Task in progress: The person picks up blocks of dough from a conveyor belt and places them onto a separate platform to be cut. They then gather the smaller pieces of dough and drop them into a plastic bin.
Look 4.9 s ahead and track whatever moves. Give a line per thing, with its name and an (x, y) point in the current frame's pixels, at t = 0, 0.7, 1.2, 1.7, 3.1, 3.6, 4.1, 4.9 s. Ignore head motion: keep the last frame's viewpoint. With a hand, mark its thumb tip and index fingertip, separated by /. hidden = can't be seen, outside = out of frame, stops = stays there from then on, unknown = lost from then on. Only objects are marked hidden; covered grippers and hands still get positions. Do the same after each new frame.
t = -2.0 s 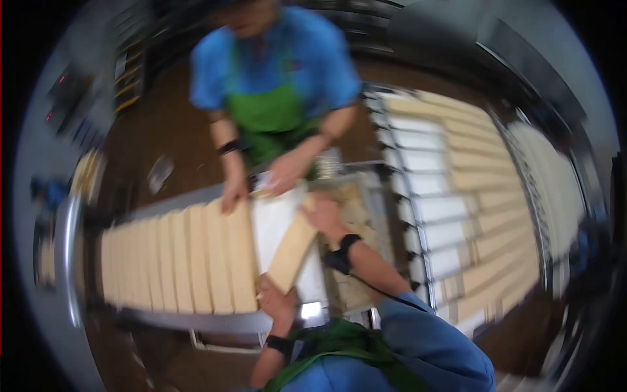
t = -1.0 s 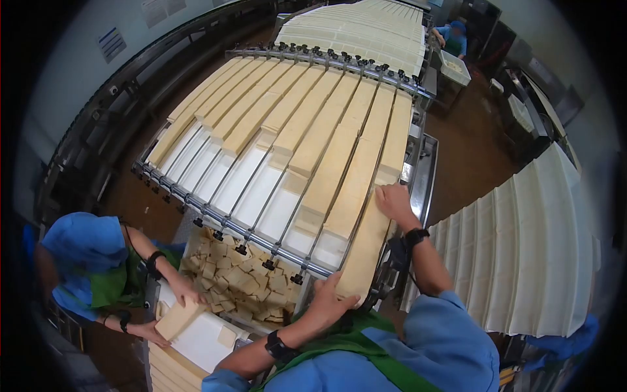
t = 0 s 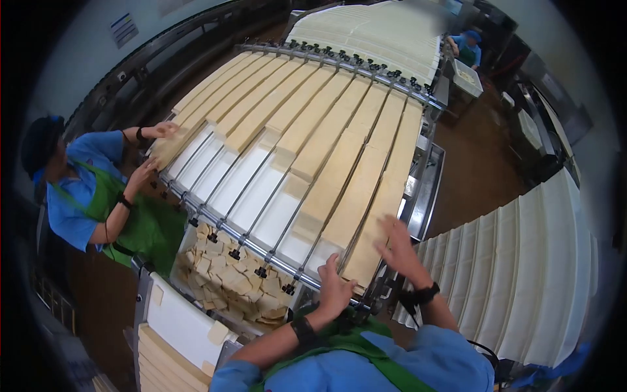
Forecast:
long dough block: (371, 238) (390, 200) stops
long dough block: hidden (157, 377) (161, 376) (163, 374) (157, 282) (218, 178) (228, 168) (238, 157)
left hand: (354, 282)/(336, 254) (205, 330)/(190, 325) (200, 388)/outside (199, 383)/(190, 391) (185, 322)/(161, 316) (217, 220)/(196, 198) (226, 206)/(204, 187) (185, 248)/(169, 231)
right hand: (374, 246)/(379, 220) (289, 276)/(274, 247) (160, 366)/(145, 357) (147, 343)/(143, 339) (167, 252)/(167, 233) (238, 146)/(252, 140) (245, 145)/(259, 132) (230, 197)/(223, 174)

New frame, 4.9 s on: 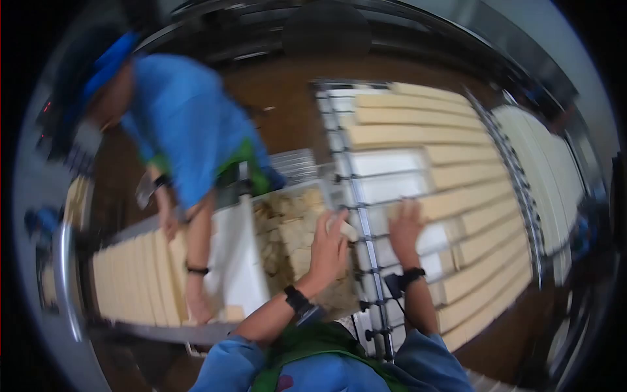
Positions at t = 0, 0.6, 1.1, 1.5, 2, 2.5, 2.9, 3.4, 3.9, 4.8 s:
long dough block: hidden (165, 279) (173, 277) (197, 271) (215, 267) (380, 251) (414, 241) (422, 240) (436, 235) hidden
left hand: (338, 239)/(341, 214) (184, 322)/(167, 321) (185, 314)/(165, 311) (189, 310)/(168, 300) (206, 300)/(187, 284) (333, 280)/(333, 250) (396, 267)/(396, 233) (408, 255)/(404, 225) (384, 251)/(387, 225) (180, 319)/(164, 319)
right hand: (389, 220)/(403, 198) (168, 266)/(160, 255) (163, 245)/(164, 231) (197, 237)/(204, 224) (229, 245)/(244, 229) (427, 236)/(440, 231) (443, 219)/(453, 223) (440, 229)/(458, 221) (394, 249)/(412, 229) (163, 255)/(158, 240)

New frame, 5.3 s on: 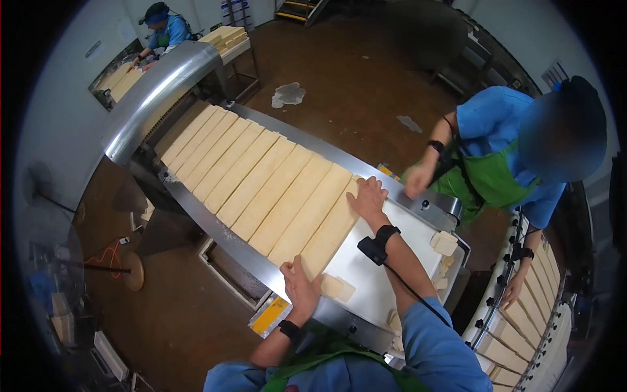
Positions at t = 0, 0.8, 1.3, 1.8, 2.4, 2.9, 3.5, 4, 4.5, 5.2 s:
long dough block: (331, 230) (382, 259) (464, 343) (472, 364) (476, 365) (485, 370) hidden hidden hidden (487, 370)
long dough block: hidden hidden hidden hidden hidden hidden (354, 244) (323, 224) (379, 253) (497, 376)
left hand: (321, 278)/(298, 257) (342, 277)/(346, 253) (441, 343)/(463, 328) (472, 378)/(488, 360) (476, 368)/(490, 356) (474, 356)/(495, 346) (309, 277)/(287, 263) (316, 272)/(291, 252) (339, 282)/(335, 254) (426, 340)/(448, 325)
right hand: (349, 196)/(359, 183) (419, 256)/(429, 257) (493, 355)/(498, 358) (498, 364)/(494, 369) (493, 366)/(499, 368) (471, 362)/(489, 356) (385, 248)/(392, 228) (343, 192)/(352, 181) (406, 238)/(421, 235) (478, 357)/(484, 360)

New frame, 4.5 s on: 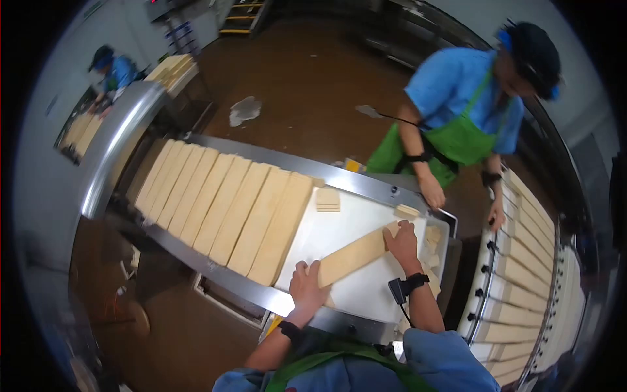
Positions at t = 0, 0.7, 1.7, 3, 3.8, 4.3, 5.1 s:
long dough block: (355, 255) (489, 334) (498, 364) (514, 368) stops
left hand: (328, 287)/(316, 262) (427, 323)/(445, 305) (480, 362)/(489, 351) (454, 336)/(465, 324) (450, 341)/(458, 332) (427, 310)/(433, 302) (428, 321)/(425, 310)
right hand: (383, 230)/(398, 223) (486, 325)/(493, 326) (500, 346)/(503, 352) (474, 360)/(475, 354) (470, 355)/(482, 345) (561, 350)/(572, 353) unknown

